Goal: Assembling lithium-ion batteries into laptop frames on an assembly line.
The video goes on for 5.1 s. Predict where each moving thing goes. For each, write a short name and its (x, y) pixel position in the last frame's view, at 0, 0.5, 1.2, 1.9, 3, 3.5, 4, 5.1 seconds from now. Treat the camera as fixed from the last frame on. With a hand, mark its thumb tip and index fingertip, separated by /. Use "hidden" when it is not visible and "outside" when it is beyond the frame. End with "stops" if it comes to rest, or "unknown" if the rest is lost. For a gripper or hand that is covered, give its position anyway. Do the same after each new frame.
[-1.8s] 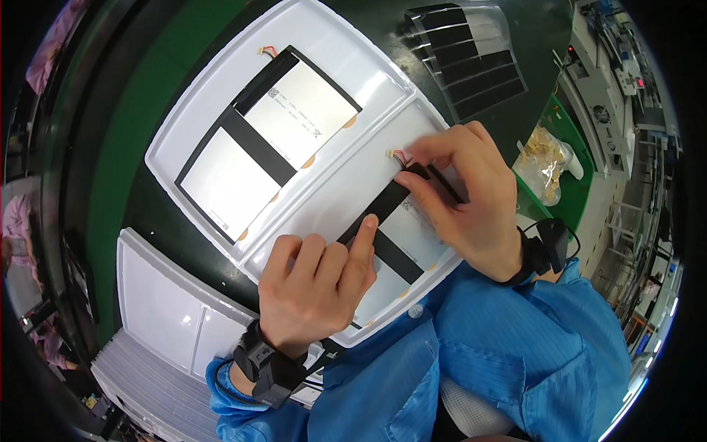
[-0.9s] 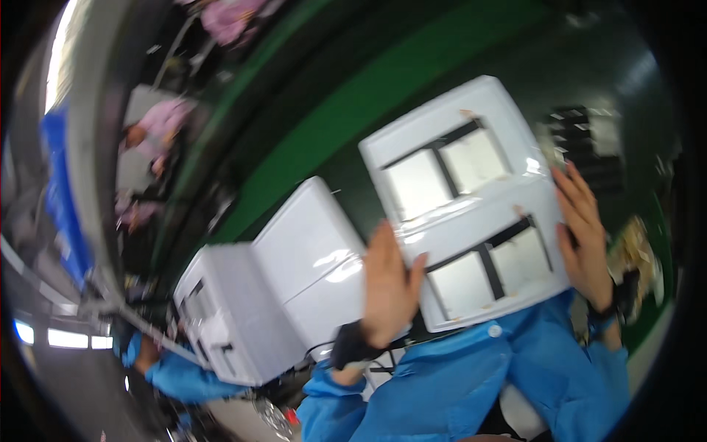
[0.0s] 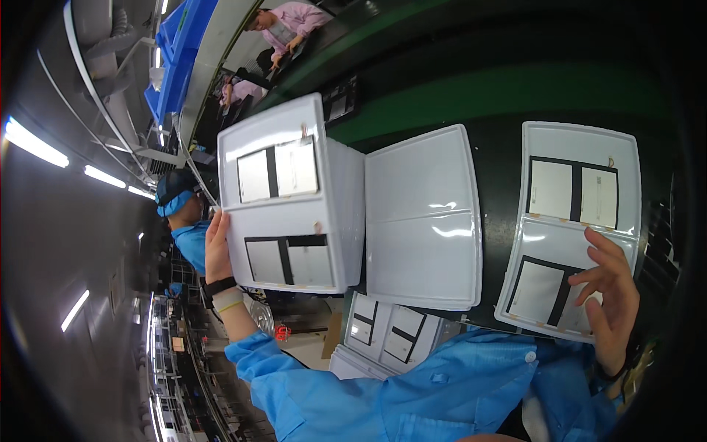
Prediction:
empty white tray: (422, 218) (422, 218) (421, 212) (407, 208) (333, 394) (351, 393) (351, 387) hidden
clear sheet of black tape strips: (661, 238) (661, 238) (661, 238) (661, 238) hidden hidden hidden (658, 256)
left hand: (227, 215)/(235, 205) (256, 213)/(254, 214) (403, 215)/(407, 210) (386, 209)/(393, 204) (328, 403)/(325, 396) (338, 400)/(342, 407) (324, 381)/(323, 383) (654, 215)/(646, 206)
right hand: (589, 298)/(592, 247) (612, 281)/(612, 248) (607, 283)/(600, 265) (614, 282)/(609, 265) unknown

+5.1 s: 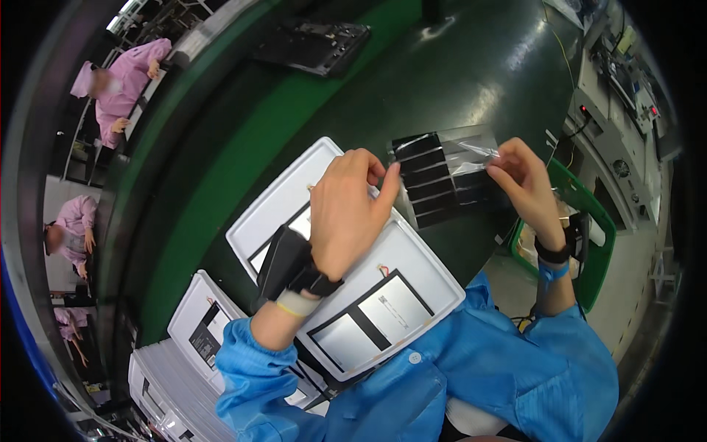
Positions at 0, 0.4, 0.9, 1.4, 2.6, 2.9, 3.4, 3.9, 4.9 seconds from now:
clear sheet of black tape strips: (447, 175) (420, 143) (443, 140) stops
silver battery with black label: hidden hidden (245, 319) (282, 218) (365, 178) (323, 179) (324, 185) (297, 190) (347, 190)
tan adhesive backing strips: hidden hidden hidden hidden hidden (295, 156) (299, 214) (284, 231) hidden
left hand: (393, 175)/(381, 176) (313, 134)/(308, 101) (233, 339)/(201, 319) (232, 230)/(212, 211) (326, 197)/(262, 159) (257, 185)/(243, 157) (266, 192)/(234, 161) (219, 206)/(212, 166) (351, 243)/(307, 144)
right hand: (492, 170)/(498, 161) (498, 169)/(491, 153) (510, 129)/(512, 102) (298, 210)/(281, 187) (316, 182)/(311, 167) (320, 173)/(315, 158) (314, 208)/(305, 192) (303, 253)/(292, 244) (471, 109)/(456, 101)

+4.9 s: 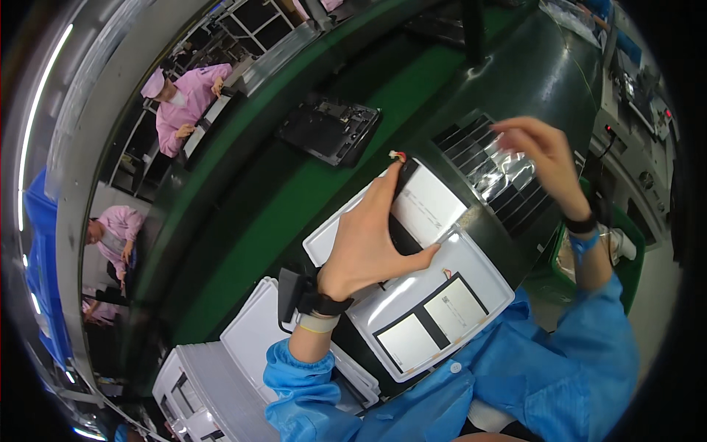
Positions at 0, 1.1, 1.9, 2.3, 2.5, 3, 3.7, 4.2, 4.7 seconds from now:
silver battery with black label: (403, 219) (414, 186) (351, 92) (302, 160) (306, 157) (301, 168) (297, 177) stops
black laptop frame: (329, 130) (325, 142) (326, 149) (307, 157) (307, 156) (303, 162) (293, 170) stops
left hand: (426, 244)/(395, 161) (289, 147)/(266, 168) (318, 153)/(317, 157) (298, 188)/(277, 154) (302, 206)/(272, 154) (300, 207)/(282, 162) (310, 205)/(285, 173) (299, 203)/(272, 181) (281, 195)/(260, 184)
right hand: (517, 137)/(505, 131) (421, 188)/(422, 182) (407, 73)/(408, 70) (335, 126)/(336, 123) (333, 121)/(333, 118) (336, 158)/(333, 134) (334, 195)/(315, 161) (417, 103)/(414, 90) (498, 156)/(505, 134)

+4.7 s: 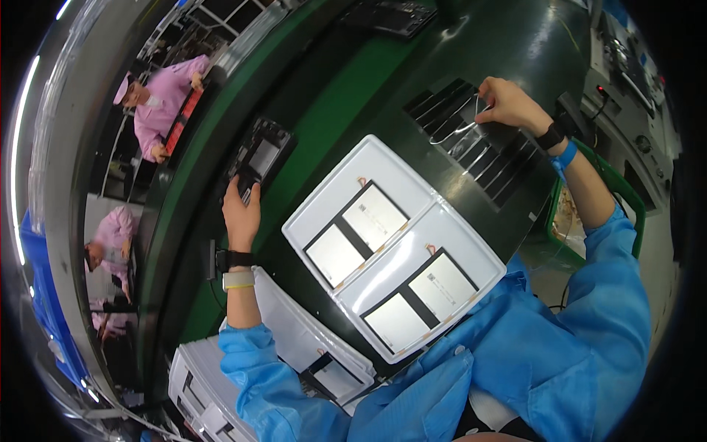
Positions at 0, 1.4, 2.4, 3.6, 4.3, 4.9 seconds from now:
clear sheet of black tape strips: (477, 138) (471, 118) (448, 129) stops
black tape strip: hidden (326, 290) (365, 207) (355, 202) (354, 205) (360, 197)
left hand: (259, 184)/(238, 176) (340, 298)/(291, 220) (358, 244)/(351, 228) (358, 246)/(349, 222) (359, 250)/(351, 219) (355, 245)/(350, 217)
right hand: (480, 119)/(485, 96) (490, 89)/(492, 67) (374, 190)/(375, 186) (374, 191)/(381, 190) (376, 194)/(383, 186) (442, 167)/(430, 130)

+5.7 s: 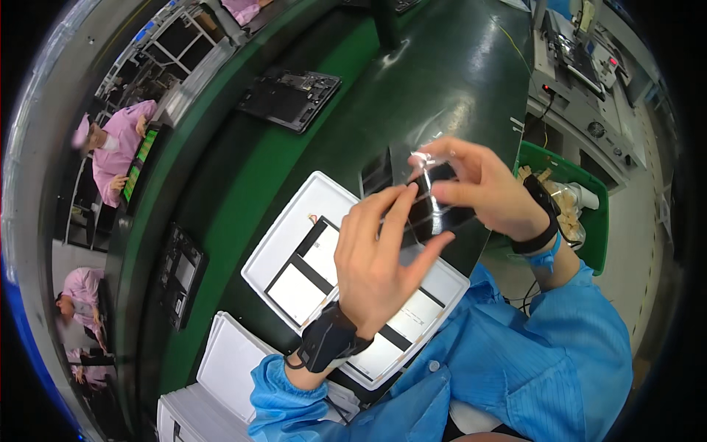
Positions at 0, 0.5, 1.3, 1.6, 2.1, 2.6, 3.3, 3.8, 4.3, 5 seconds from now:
white tray with two batteries: (351, 282) (351, 282) (351, 282) (351, 282) (351, 282) (351, 282) (351, 282) (351, 282) (351, 282) (232, 418)
clear sheet of black tape strips: (420, 188) (446, 173) (397, 175) stops
black tape strip: (310, 236) (310, 236) (310, 236) (310, 236) (310, 236) (310, 236) (310, 236) (310, 236) (321, 228) (181, 364)
black tape strip: hidden (391, 220) (356, 306) (376, 315) (394, 294) (395, 292) (393, 294) (391, 293) (405, 285) outside
left hand: (427, 235)/(413, 191) (386, 230)/(378, 207) (362, 319)/(313, 256) (371, 329)/(341, 277) (379, 329)/(377, 316) (383, 331)/(380, 311) (382, 331)/(381, 305) (376, 333)/(379, 307) (341, 343)/(311, 330) outside/(200, 439)
right hand: (433, 188)/(418, 160) (413, 224)/(387, 207) (451, 158)/(451, 126) (381, 294)/(382, 289) (406, 278)/(413, 274) (406, 277)/(412, 273) (403, 283)/(414, 272) (431, 295)/(404, 273) (453, 244)/(429, 223) (389, 436)/(321, 416)

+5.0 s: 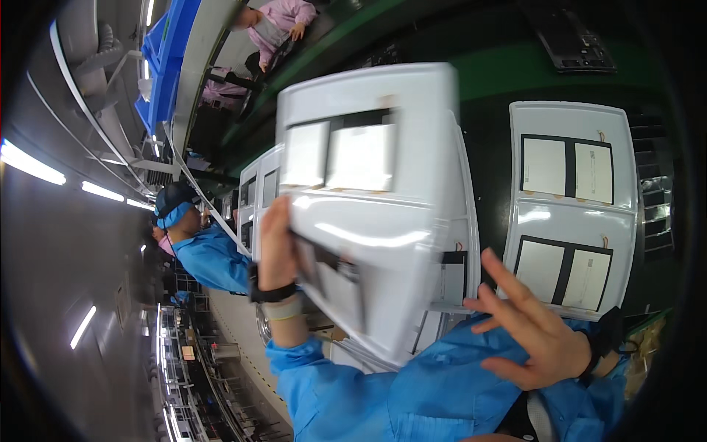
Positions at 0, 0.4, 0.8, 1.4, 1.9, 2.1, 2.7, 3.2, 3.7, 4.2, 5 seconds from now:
white tray with two batteries: (359, 199) (267, 206) (262, 208) (265, 213) (276, 218) stops
silver battery with black label: (444, 278) (444, 278) (444, 278) (438, 245) (439, 236) (462, 209) (561, 188) (553, 182) (543, 171) (538, 173) (463, 58)
white plastic tray: (458, 221) (458, 221) (458, 221) (444, 198) (452, 182) stops
tan adhesive backing strips: hidden hidden hidden hidden hidden hidden hidden (599, 184) (589, 198) (558, 221) hidden
left hand: (289, 200)/(301, 191) (241, 217)/(243, 220) (245, 214)/(244, 213) (242, 223)/(238, 219) (441, 249)/(417, 211) (470, 224)/(439, 180) (569, 188)/(557, 152) (577, 190)/(569, 148) (554, 154)/(567, 132) (536, 151)/(564, 138) (468, 24)/(485, 58)
right hand: (485, 360)/(488, 286) (509, 329)/(502, 277) (475, 325)/(464, 302) (483, 297)/(476, 276) (490, 278)/(490, 248) (520, 254)/(530, 214) (591, 214)/(596, 196) (608, 206)/(612, 192) (601, 223)/(607, 213) (555, 258)/(562, 246) unknown

